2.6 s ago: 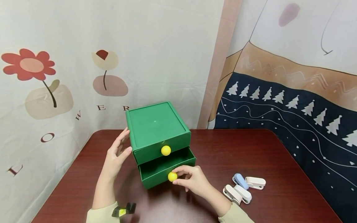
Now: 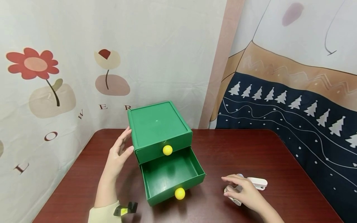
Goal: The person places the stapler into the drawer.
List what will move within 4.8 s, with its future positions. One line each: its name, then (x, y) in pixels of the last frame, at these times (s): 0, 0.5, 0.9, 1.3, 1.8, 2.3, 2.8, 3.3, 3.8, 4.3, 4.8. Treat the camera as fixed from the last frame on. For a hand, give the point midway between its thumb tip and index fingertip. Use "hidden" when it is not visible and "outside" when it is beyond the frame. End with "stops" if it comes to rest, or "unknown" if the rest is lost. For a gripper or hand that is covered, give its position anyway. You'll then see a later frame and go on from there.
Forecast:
pinkish-white mini stapler: (233, 195) (233, 195) (233, 195) (232, 194) (228, 184) (219, 172) (204, 163) (190, 163) (189, 166) (186, 168) (187, 168)
right hand: (219, 188) (221, 190) (221, 190) (222, 188) (219, 178) (209, 167) (195, 157) (180, 157) (177, 162) (179, 163) (198, 163)

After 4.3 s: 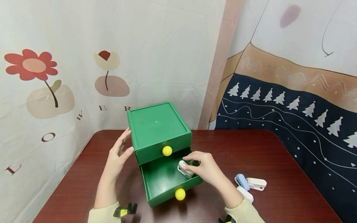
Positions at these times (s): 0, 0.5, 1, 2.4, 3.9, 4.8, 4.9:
cream-white mini stapler: (256, 184) (256, 184) hidden (256, 182) (246, 168) (219, 163) (215, 163)
right hand: (178, 164) (198, 164) (224, 170) (248, 182) (239, 167) (211, 162) (207, 162)

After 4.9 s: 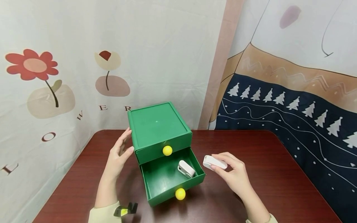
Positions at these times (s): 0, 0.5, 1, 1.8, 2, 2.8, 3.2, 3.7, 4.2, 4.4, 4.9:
cream-white mini stapler: (215, 163) (194, 165) (182, 169) (181, 173) (180, 178) stops
right hand: (207, 162) (186, 166) (173, 170) (173, 174) (173, 174) (203, 169) (223, 171) (235, 174) (236, 177) (236, 178) (237, 174)

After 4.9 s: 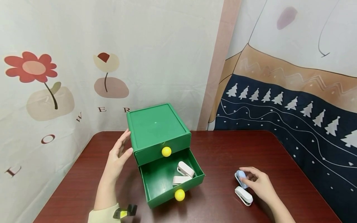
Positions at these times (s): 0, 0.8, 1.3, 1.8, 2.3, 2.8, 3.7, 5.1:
light blue mini stapler: (242, 179) (224, 172) (208, 171) (185, 172) (169, 175) (163, 181) (159, 191) (159, 191)
right hand: (236, 175) (219, 167) (201, 167) (179, 169) (160, 173) (155, 180) (163, 183) (173, 198)

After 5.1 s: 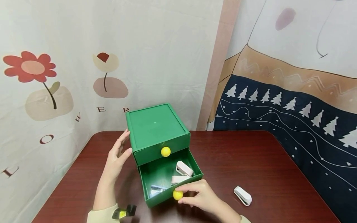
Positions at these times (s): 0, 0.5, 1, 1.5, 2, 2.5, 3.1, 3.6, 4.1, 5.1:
green drawer with yellow knob: (170, 179) (167, 173) (165, 167) (164, 164) stops
green drawer with yellow knob: hidden hidden (165, 175) (165, 175) (165, 175) (165, 175) (166, 176) (167, 180) (169, 183) (171, 186)
right hand: (173, 198) (167, 184) (162, 172) (160, 166) (166, 171) (164, 178) (162, 180) (165, 189) (170, 197) (174, 204)

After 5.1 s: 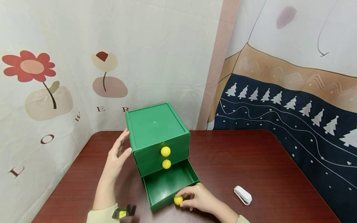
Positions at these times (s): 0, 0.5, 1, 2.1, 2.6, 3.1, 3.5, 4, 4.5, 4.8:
white mini stapler: (243, 195) (243, 195) (243, 195) (243, 195) (243, 195) (243, 195) (238, 190) (227, 183) (214, 177) (205, 173)
right hand: (173, 203) (184, 196) (201, 188) (232, 187) (233, 192) (232, 193) (228, 189) (218, 182) (204, 177) (195, 173)

